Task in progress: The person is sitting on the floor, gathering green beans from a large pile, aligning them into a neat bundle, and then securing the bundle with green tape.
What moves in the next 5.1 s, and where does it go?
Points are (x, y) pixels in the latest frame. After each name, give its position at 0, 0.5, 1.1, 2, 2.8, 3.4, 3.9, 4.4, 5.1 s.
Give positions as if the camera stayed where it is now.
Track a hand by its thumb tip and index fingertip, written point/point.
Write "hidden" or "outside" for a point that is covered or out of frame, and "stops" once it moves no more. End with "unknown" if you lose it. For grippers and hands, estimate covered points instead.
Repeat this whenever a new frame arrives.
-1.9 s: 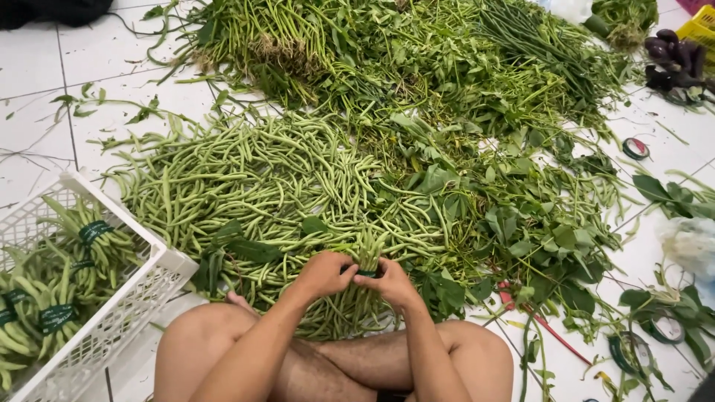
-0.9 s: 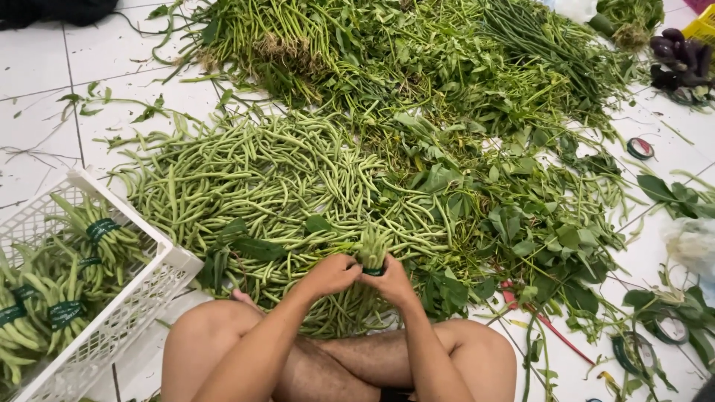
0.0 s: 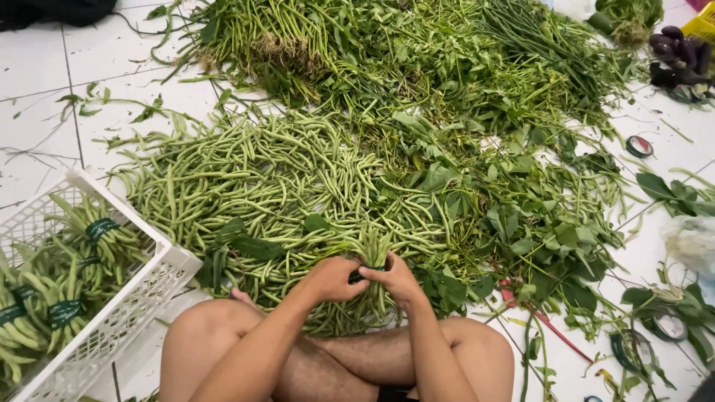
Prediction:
bundle of green beans: (374, 265) (374, 264) (372, 257) (379, 255) (373, 261) (373, 262) (373, 271) (396, 255) (454, 314)
roll of green tape: (355, 275) (356, 264) (353, 275) (356, 274) (353, 270) (349, 268) (355, 273) (376, 269) (441, 302)
blue-handled scissors: hidden hidden hidden hidden hidden hidden (597, 399) (597, 399) outside
left hand: (367, 276)/(348, 283) (362, 265)/(359, 263) (364, 274)/(346, 280) (368, 275)/(348, 284) (359, 269)/(355, 271) (353, 266)/(350, 268) (363, 280)/(356, 279) (395, 281)/(382, 270) (456, 314)/(437, 308)
right hand: (361, 272)/(368, 257) (366, 259)/(375, 247) (355, 266)/(377, 251) (355, 261)/(373, 252) (361, 265)/(372, 254) (361, 270)/(380, 240) (362, 271)/(360, 265) (382, 261)/(405, 253) outside/(556, 401)

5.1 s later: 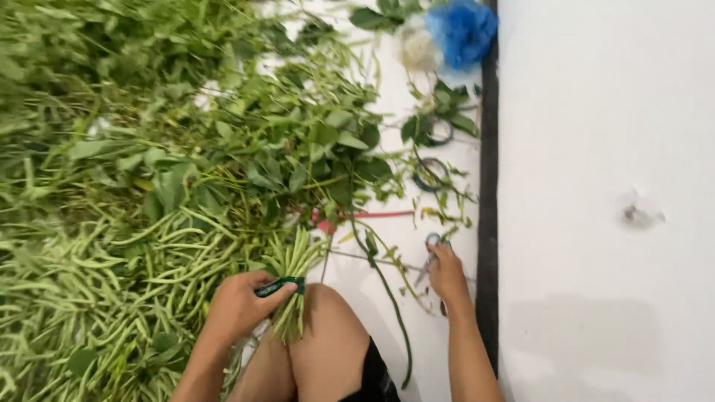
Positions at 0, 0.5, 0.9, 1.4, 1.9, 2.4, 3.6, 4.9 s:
bundle of green beans: (292, 285) (274, 276) (289, 270) (194, 317) (158, 373) (124, 394) (174, 373) (174, 373)
roll of green tape: (269, 288) (248, 285) (261, 276) (167, 329) (139, 386) outside (161, 384) (161, 368)
blue-handled scissors: (432, 252) (440, 252) (428, 249) (432, 247) (240, 290) (227, 287) (205, 323) (198, 374)
left hand: (288, 289)/(273, 294) (267, 282)/(258, 293) (282, 274)/(272, 283) (189, 323)/(179, 338) (157, 380)/(155, 383) (124, 398)/(127, 399) (171, 386)/(168, 388) (162, 377)/(161, 372)
right hand: (439, 264)/(428, 247) (444, 258)/(446, 233) (430, 254)/(442, 254) (441, 256)/(432, 248) (244, 281)/(231, 286) (212, 288)/(227, 289) (189, 348)/(216, 320) (183, 354)/(213, 372)

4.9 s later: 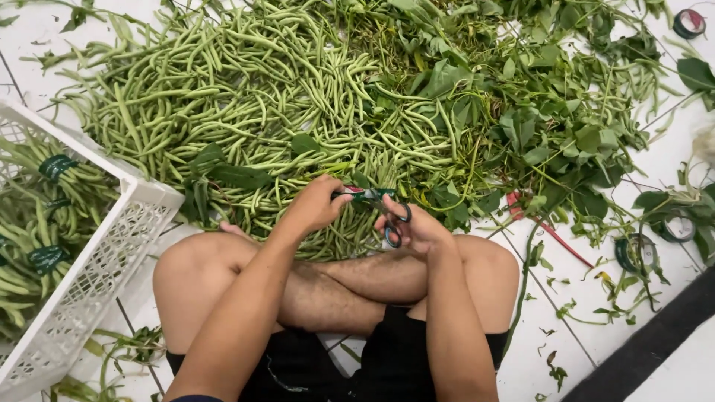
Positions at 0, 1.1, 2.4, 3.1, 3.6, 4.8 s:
roll of green tape: (349, 193) (349, 190) (389, 193) (480, 195) stops
blue-handled scissors: (390, 217) (441, 210) (535, 241) stops
left hand: (349, 199)/(343, 195) (344, 196)/(339, 198) (368, 188)/(368, 198) (363, 186)/(358, 182) (360, 195)/(355, 187) (366, 186)/(358, 170)
right hand: (386, 196)/(382, 225) (419, 211)/(434, 205) (392, 203)/(408, 180) (486, 212)/(535, 201) (372, 194)/(395, 184) (357, 200)/(385, 195)

